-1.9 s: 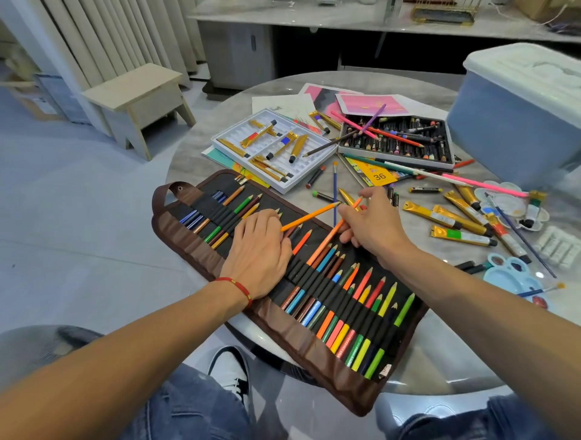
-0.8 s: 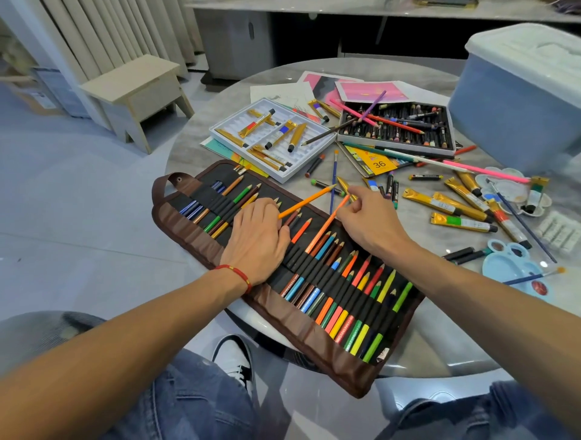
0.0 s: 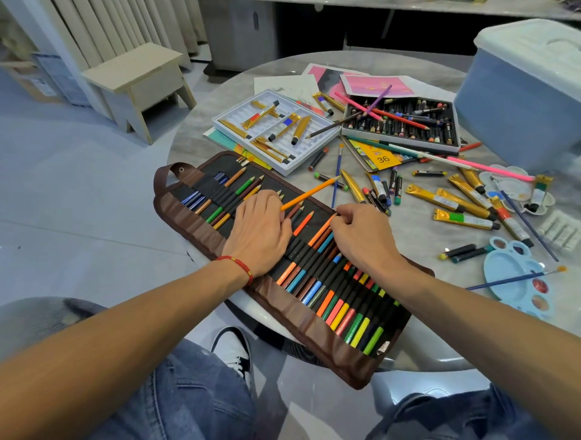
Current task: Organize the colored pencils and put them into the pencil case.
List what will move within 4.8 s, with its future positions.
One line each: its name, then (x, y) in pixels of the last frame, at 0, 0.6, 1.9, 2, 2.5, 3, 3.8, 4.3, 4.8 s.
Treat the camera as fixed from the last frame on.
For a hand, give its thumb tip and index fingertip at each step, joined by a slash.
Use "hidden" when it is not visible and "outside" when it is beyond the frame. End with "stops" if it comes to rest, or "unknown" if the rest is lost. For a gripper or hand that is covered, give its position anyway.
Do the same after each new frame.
orange colored pencil: (308, 194) (308, 193) (334, 208) (333, 207) (333, 211) (332, 213) (298, 251) stops
left hand: (285, 217)/(279, 217) (286, 217)/(279, 217) (286, 225)/(297, 211) (285, 225)/(297, 212) (287, 225)/(297, 212) (286, 223)/(298, 212) (285, 225)/(298, 213) (353, 209)/(369, 193) (355, 180)/(365, 170)
right hand: (343, 213)/(334, 213) (348, 212)/(334, 205) (350, 179)/(341, 193) (346, 179)/(339, 191) (346, 185)/(350, 179) (348, 197)/(348, 192) (317, 238)/(321, 245) (464, 179)/(459, 175) (450, 172)/(453, 161)

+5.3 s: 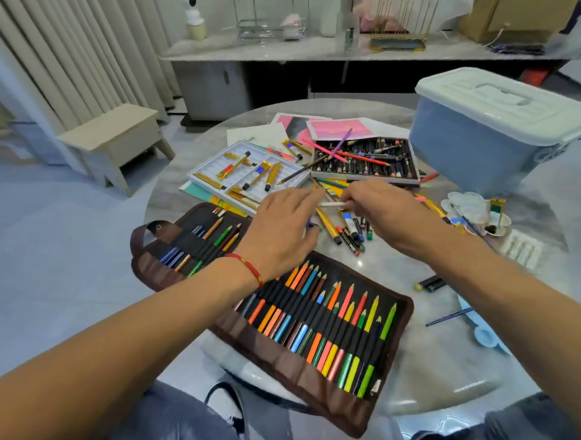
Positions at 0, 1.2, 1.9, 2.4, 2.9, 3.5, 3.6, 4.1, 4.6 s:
white colored pencil: (335, 204) (305, 245) (274, 285) (265, 298) stops
pink colored pencil: hidden (365, 259) (372, 275) (377, 288) (347, 250) (307, 199) (341, 217) (298, 212) (313, 226)
left hand: (314, 224)/(320, 198) (259, 260)/(262, 248) (258, 258)/(262, 248) (259, 258)/(262, 248) (273, 255)/(275, 242) (288, 233)/(286, 221) (281, 222)/(288, 224) (272, 250)/(276, 243) (263, 299)/(255, 265)
right hand: (350, 206)/(346, 208) (320, 219)/(332, 208) (300, 249)/(311, 238) (293, 275)/(301, 250) (308, 263)/(297, 234) (295, 202)/(279, 192) (304, 237)/(287, 214) (310, 214)/(304, 171) (317, 203)/(353, 164)

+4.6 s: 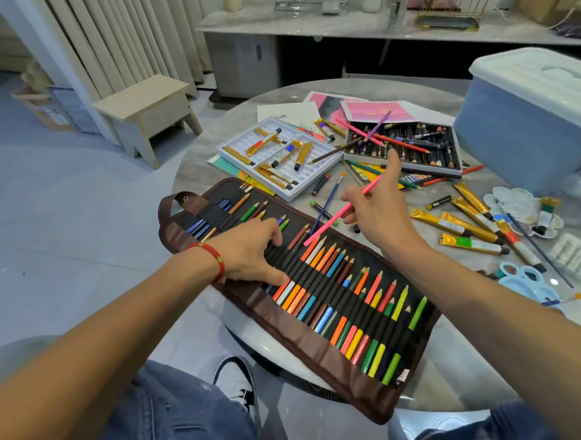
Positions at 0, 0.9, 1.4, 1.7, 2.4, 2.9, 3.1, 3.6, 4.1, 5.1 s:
pink colored pencil: (344, 210) (325, 225) (317, 233) (307, 245) (291, 266) (289, 272) stops
dark brown colored pencil: (335, 151) (335, 151) (335, 151) (335, 151) (335, 151) (335, 151) (335, 151) (335, 151) (346, 142) (334, 154)
teal colored pencil: (383, 174) (383, 174) (383, 174) (383, 174) (383, 174) (383, 174) (383, 174) (383, 174) (379, 171) (457, 160)
left hand: (287, 279)/(281, 244) (280, 281)/(284, 245) (279, 282)/(284, 246) (279, 282)/(284, 246) (280, 277)/(284, 246) (282, 280)/(284, 247) (287, 278)/(284, 249) (293, 273)/(286, 248) (324, 171)/(321, 159) (310, 165)/(312, 167)
right hand: (352, 185)/(395, 146) (326, 206)/(348, 190) (325, 206)/(344, 199) (323, 211)/(337, 210) (301, 241)/(324, 222) (288, 253)/(317, 237) (293, 260)/(314, 242) (314, 243)/(319, 243) (399, 180)/(394, 173) (474, 176)/(465, 164)

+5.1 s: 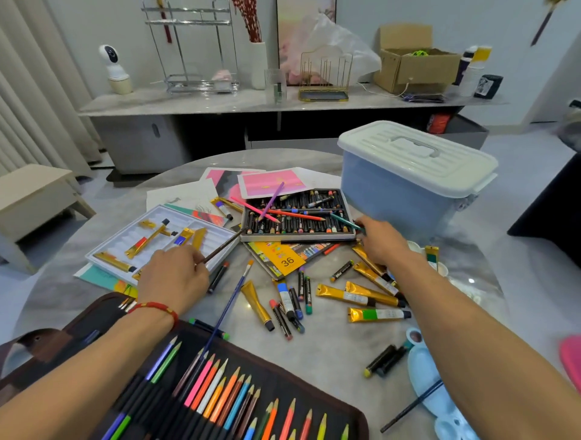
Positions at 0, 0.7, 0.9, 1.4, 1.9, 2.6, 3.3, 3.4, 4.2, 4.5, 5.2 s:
red-orange colored pencil: (343, 242) (346, 253) (345, 256) (291, 303) (178, 401) (180, 371) (174, 369) (171, 368) (175, 372) (180, 366) (154, 394)
dark brown colored pencil: (221, 248) (233, 242) (236, 247) (207, 254) (145, 288) (175, 319) (170, 318) (167, 321) (162, 323) (165, 322) (158, 326)
teal colored pencil: (349, 223) (351, 237) (345, 243) (309, 230) (224, 336) (212, 312) (199, 295) (187, 286) (208, 275) (229, 263) (199, 297)
left hand: (196, 264)/(202, 263) (226, 281)/(225, 274) (231, 286)/(228, 278) (223, 287)/(224, 282) (147, 359)/(134, 344) (175, 404)/(161, 358) (174, 405)/(158, 360) (174, 407)/(158, 361) (171, 404)/(161, 357) (173, 399)/(162, 355) (167, 407)/(163, 357)
right hand: (367, 235)/(358, 223) (364, 244)/(361, 242) (361, 252)/(360, 251) (324, 236)/(324, 230) (235, 356)/(248, 357) (227, 324)/(237, 323) (208, 320)/(214, 311) (195, 317)/(206, 306) (214, 285)/(222, 285) (235, 280)/(238, 277) (212, 310)/(215, 299)

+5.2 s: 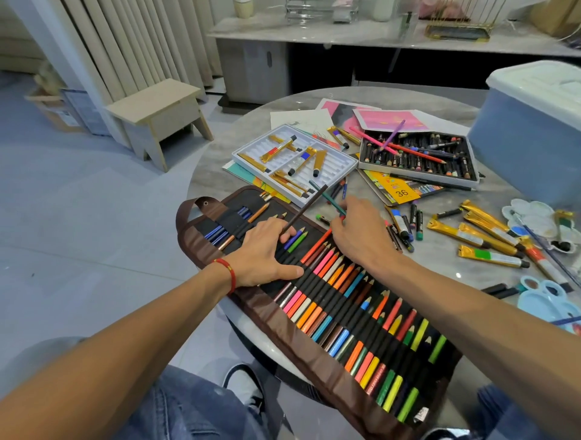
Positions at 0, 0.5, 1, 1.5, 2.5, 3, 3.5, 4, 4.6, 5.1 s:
red-orange colored pencil: (318, 245) (303, 259) (296, 268) stops
dark brown colored pencil: (303, 210) (304, 209) (304, 209) (301, 198) (357, 208) (330, 241) (317, 246) (319, 239) (304, 250) (293, 262)
teal colored pencil: (330, 200) (314, 214) (306, 234) (344, 195) (369, 178) (351, 212) (327, 210) (340, 181) (317, 209) (321, 201)
left hand: (305, 268)/(296, 237) (304, 268)/(293, 239) (306, 269)/(290, 242) (295, 217)/(286, 236) (306, 234)/(302, 229) (287, 248)/(290, 234) (296, 259)/(298, 251) (291, 257)/(295, 252) (284, 243)/(297, 248) (279, 239)/(294, 237)
right hand: (338, 213)/(338, 206) (324, 234)/(325, 216) (318, 254)/(314, 230) (331, 216)/(326, 223) (361, 196)/(363, 208) (340, 238)/(348, 242) (329, 232)/(336, 231) (332, 212)/(342, 210) (304, 230)/(322, 222) (323, 220)/(315, 218)

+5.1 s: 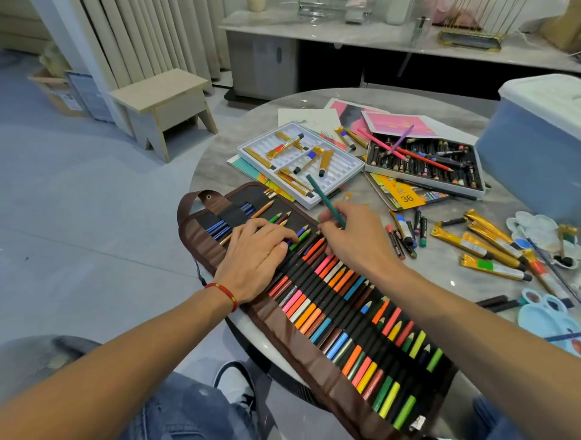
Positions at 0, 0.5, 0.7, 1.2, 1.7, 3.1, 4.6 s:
teal colored pencil: (327, 201) (324, 198) (335, 226) (312, 242) (308, 243) (297, 254) hidden
black colored pencil: (436, 190) (436, 190) (436, 190) (436, 190) (436, 190) (436, 190) (450, 183)
left hand: (282, 238)/(297, 236) (293, 255)/(297, 235) (294, 256)/(295, 231) (294, 256)/(296, 231) (294, 257)/(295, 232) (294, 258)/(296, 233) (386, 194)/(390, 186)
right hand: (328, 221)/(320, 218) (339, 209)/(334, 205) (350, 219)/(340, 218) (331, 225)/(320, 224) (326, 226)/(315, 229) (311, 253)/(311, 221) (455, 193)/(457, 187)

